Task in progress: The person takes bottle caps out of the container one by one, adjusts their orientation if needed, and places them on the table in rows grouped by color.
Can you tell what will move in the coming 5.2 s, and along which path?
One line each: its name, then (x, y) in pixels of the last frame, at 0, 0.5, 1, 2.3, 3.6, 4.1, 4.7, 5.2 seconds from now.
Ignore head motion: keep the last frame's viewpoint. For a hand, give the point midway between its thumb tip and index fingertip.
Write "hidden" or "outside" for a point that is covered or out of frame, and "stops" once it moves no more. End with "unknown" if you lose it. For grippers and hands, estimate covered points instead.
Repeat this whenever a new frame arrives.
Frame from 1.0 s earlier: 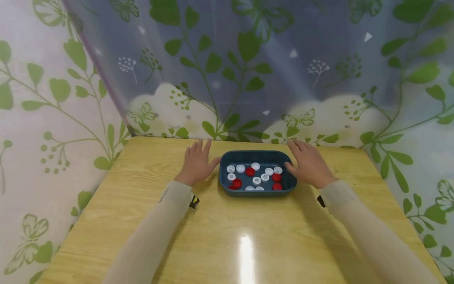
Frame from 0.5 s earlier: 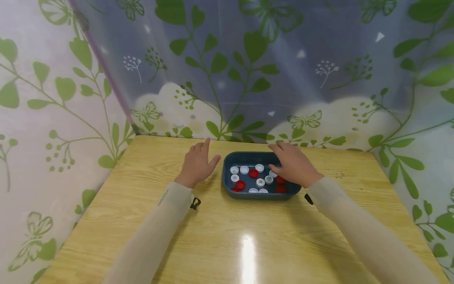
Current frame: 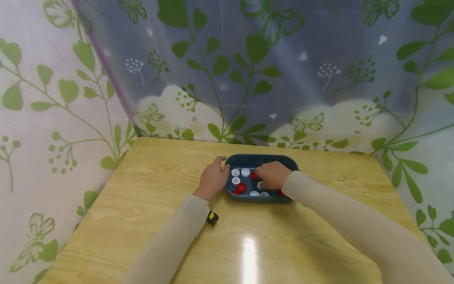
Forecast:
white bottle cap: (260, 185) (261, 186) (261, 186) (230, 224) (221, 228) stops
left hand: (227, 160) (230, 161) (229, 161) (229, 170) (230, 169) (226, 163) stops
right hand: (259, 182) (260, 184) (259, 185) (233, 220) (224, 224) (235, 191) (271, 182) (274, 186)

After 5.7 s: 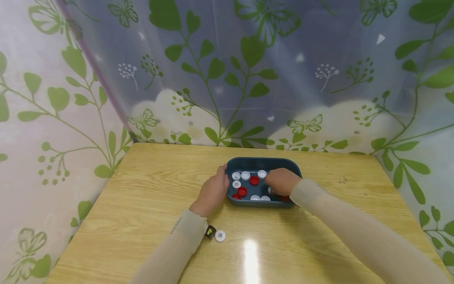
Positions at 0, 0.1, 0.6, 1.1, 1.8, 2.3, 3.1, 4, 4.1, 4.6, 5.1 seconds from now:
white bottle cap: (270, 190) (270, 190) (266, 179) (232, 233) stops
right hand: (270, 188) (269, 187) (263, 179) (233, 229) (231, 232) (231, 233) (274, 173) (274, 177) stops

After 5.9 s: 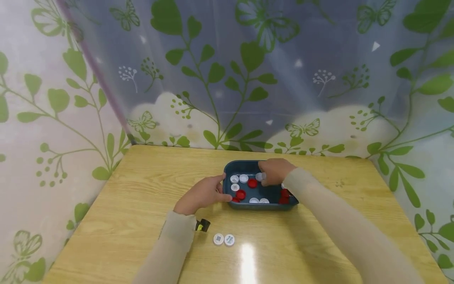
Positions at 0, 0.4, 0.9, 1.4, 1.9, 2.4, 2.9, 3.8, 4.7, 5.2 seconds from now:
white bottle cap: (260, 177) (248, 212) (244, 244) (241, 244) stops
white bottle cap: (265, 201) (265, 201) (265, 201) (265, 201) (265, 201) (265, 201) (265, 201) hidden (264, 201) (264, 184)
right hand: (263, 176) (245, 210) (240, 240) (238, 240) (239, 240) (239, 239) (254, 200) (256, 205) (260, 198) (256, 182)

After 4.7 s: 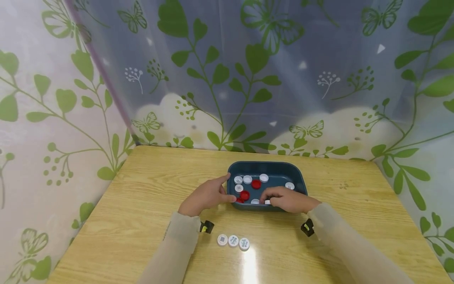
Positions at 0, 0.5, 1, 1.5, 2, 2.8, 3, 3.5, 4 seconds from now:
white bottle cap: (268, 202) (268, 185) (258, 226) (258, 241) (257, 241) (256, 245) stops
right hand: (263, 199) (261, 183) (254, 223) (253, 237) (251, 239) (254, 242) stops

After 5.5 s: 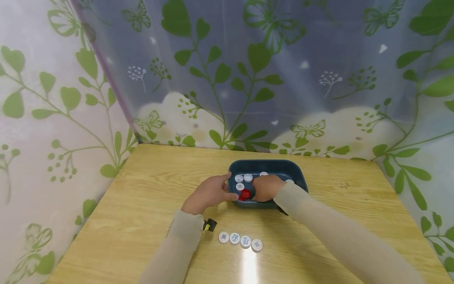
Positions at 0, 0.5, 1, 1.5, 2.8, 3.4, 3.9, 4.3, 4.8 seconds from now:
right hand: (253, 195) (259, 193) (259, 192) (259, 192) (267, 239) (267, 238) (267, 230) (286, 182) (284, 183)

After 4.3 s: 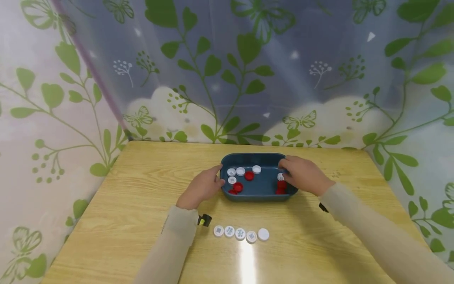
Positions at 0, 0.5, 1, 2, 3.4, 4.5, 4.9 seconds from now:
white bottle cap: (281, 177) (280, 178) (272, 177) (267, 181) (237, 252) (215, 243) (214, 241)
right hand: (278, 174) (276, 175) (267, 176) (266, 180) (239, 248) (222, 249) (231, 245)

